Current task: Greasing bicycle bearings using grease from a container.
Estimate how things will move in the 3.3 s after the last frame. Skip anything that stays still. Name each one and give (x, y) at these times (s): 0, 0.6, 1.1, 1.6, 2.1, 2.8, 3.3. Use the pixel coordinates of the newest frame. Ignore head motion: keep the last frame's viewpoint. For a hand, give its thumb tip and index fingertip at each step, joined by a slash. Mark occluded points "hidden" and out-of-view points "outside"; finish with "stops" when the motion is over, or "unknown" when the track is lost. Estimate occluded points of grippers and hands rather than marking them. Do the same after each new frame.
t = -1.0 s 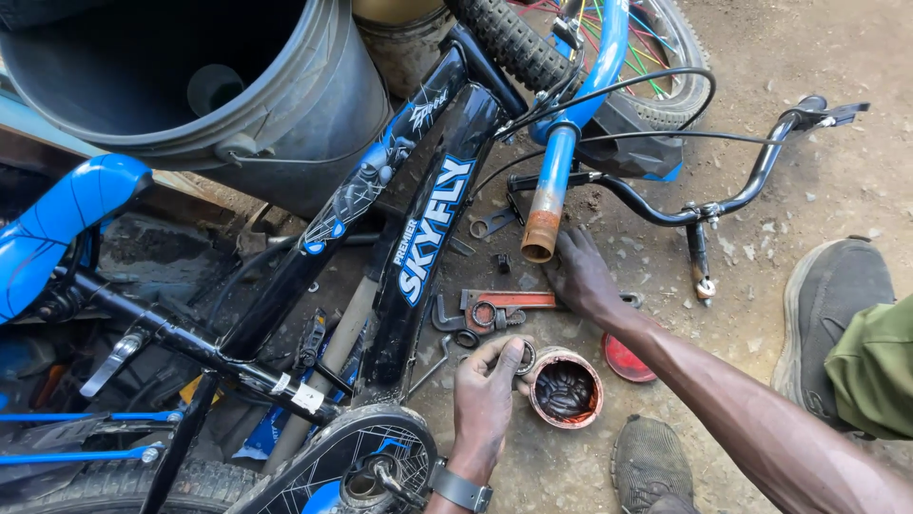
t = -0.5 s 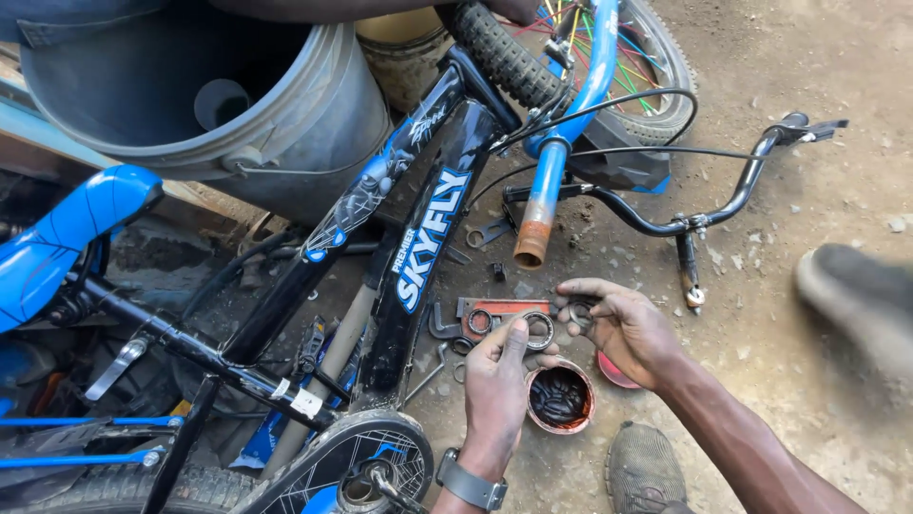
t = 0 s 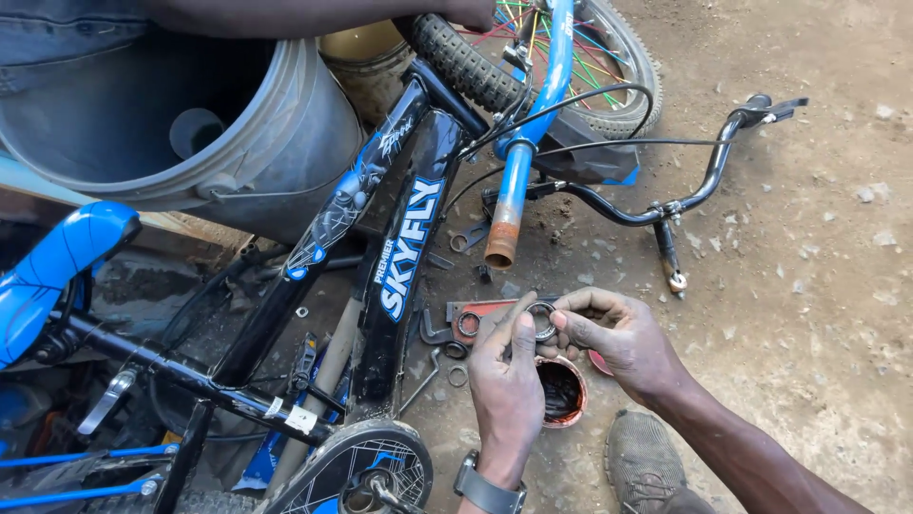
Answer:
silver ball bearing ring: (541, 321) (540, 339) (535, 333) (539, 327) (557, 315) (489, 367) (548, 328)
left hand: (525, 316)/(533, 294) (530, 334)/(532, 312) (521, 334)/(523, 310) (528, 329)/(527, 307) (547, 318)/(549, 308) (477, 352)/(491, 338) (480, 303)/(485, 309)
right hand: (556, 319)/(552, 317) (551, 330)/(545, 326) (548, 332)/(543, 321) (549, 320)/(545, 320) (560, 296)/(559, 294) (489, 344)/(485, 341) (552, 317)/(559, 326)

